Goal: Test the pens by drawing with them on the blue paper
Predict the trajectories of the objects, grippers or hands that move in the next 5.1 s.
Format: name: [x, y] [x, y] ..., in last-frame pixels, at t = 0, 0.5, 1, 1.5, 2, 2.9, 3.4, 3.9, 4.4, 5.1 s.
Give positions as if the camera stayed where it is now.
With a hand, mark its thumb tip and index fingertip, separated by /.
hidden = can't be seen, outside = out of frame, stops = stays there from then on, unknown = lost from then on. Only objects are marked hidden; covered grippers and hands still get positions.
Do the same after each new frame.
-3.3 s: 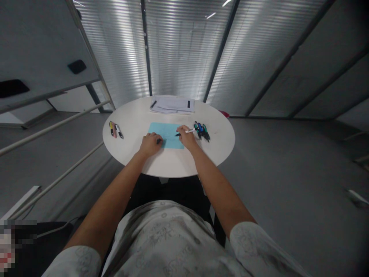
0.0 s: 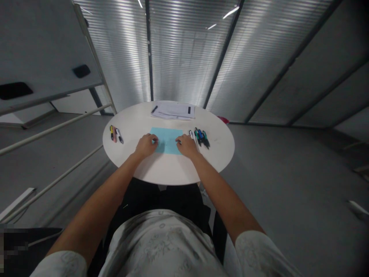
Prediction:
white pen with black grip: [119, 135] [126, 129] [132, 122] [174, 138] [170, 138] stops
left hand: [155, 141]/[157, 140] [125, 138]/[119, 134] [131, 125]/[126, 129] [166, 137]/[163, 138] [159, 137]/[157, 138] [158, 136]/[157, 137] stops
right hand: [179, 142]/[176, 141] [179, 143]/[176, 141] [179, 140]/[177, 137] [179, 132]/[178, 138] [181, 130]/[178, 137] [181, 133]/[180, 135] [180, 133]/[180, 136] [179, 134]/[180, 136] stops

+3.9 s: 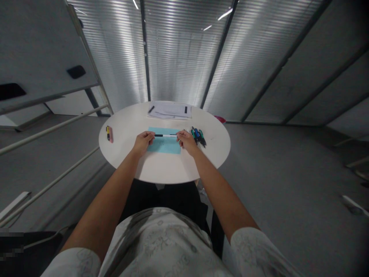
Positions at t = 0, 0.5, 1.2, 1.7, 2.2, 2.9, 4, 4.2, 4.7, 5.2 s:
right hand: [177, 134]/[178, 136] [176, 135]/[178, 136] [176, 137]/[177, 135] [177, 135]/[177, 137] [175, 139]/[176, 137] [174, 136]/[177, 137] [174, 140]/[176, 131] [174, 137]/[174, 136] [173, 142]/[171, 141] [175, 139]/[175, 138]

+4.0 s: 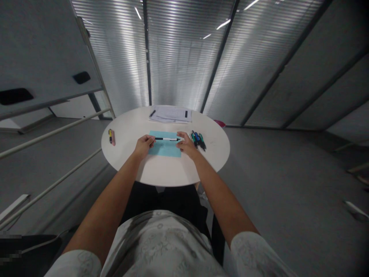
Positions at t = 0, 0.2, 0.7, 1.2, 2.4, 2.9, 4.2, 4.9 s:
white pen with black grip: [167, 139] [167, 141] [169, 142] [173, 139] [172, 141] [172, 140] [171, 143] [183, 134]
left hand: [156, 137]/[154, 140] [156, 137]/[154, 140] [155, 136]/[152, 138] [158, 144]/[159, 142] [158, 145]/[159, 143] [157, 142]/[158, 143] [160, 144]/[160, 142] [150, 137]/[148, 137]
right hand: [174, 144]/[177, 135] [175, 140]/[175, 140] [173, 145]/[172, 144] [175, 143]/[176, 141] [175, 144]/[175, 143] [176, 144]/[175, 143] [175, 145]/[174, 143] [188, 131]/[189, 133]

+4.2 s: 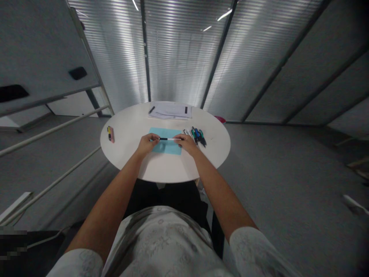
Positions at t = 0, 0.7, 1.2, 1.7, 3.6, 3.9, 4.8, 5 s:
white pen with black grip: [171, 139] [183, 130] [181, 134] hidden [175, 137] stops
thin black ink refill: hidden [154, 131] [155, 133] [156, 134] [172, 138] stops
left hand: [159, 141]/[159, 139] [149, 133]/[147, 134] [151, 134]/[148, 134] [152, 136]/[150, 135] [150, 137]/[149, 133] [145, 136]/[144, 132] stops
right hand: [175, 141]/[173, 140] [187, 127]/[188, 129] [183, 129]/[184, 132] unknown

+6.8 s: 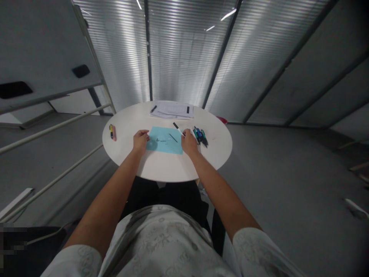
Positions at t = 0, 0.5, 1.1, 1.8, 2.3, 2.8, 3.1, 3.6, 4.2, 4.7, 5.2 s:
white pen with black grip: [180, 131] [182, 128] [178, 140] [172, 140] [171, 140] [173, 138] [171, 139] [171, 139] [171, 139] [185, 133] [179, 136]
left hand: [148, 136]/[148, 132] [149, 136]/[148, 132] [149, 137]/[149, 132] [151, 137]/[152, 133] [162, 142]/[162, 139] [159, 137]/[158, 136] [159, 137]/[158, 135] [159, 135]/[157, 135] [162, 137]/[162, 135] [156, 138]/[159, 135] [157, 138]/[158, 136]
right hand: [183, 136]/[183, 133] [184, 134]/[182, 129] [178, 140]/[178, 139] [172, 140]/[170, 140] [163, 140]/[165, 142] [168, 139]/[169, 137] [167, 141]/[169, 139] [167, 141]/[170, 140] [168, 139]/[170, 141] [183, 129]/[179, 132] [178, 137]/[179, 138]

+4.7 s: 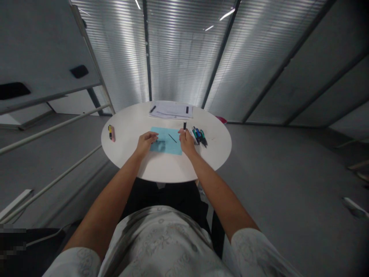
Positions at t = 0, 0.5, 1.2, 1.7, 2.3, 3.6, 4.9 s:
white pen with black grip: [184, 133] [179, 136] [173, 137] [170, 138] [168, 140] [169, 143] [185, 132]
thin black ink refill: [172, 138] [172, 138] [162, 136] [158, 136] [150, 131] [149, 130] [153, 138]
left hand: [156, 139]/[158, 135] [156, 138]/[157, 136] [161, 138]/[161, 139] [161, 138]/[161, 140] [152, 129]/[154, 133] [151, 129]/[153, 132] [157, 139]/[158, 137]
right hand: [182, 129]/[178, 133] [177, 137]/[179, 138] [170, 138]/[170, 137] [166, 139]/[167, 138] [167, 141]/[164, 135] [167, 143]/[161, 137] [184, 131]/[183, 126]

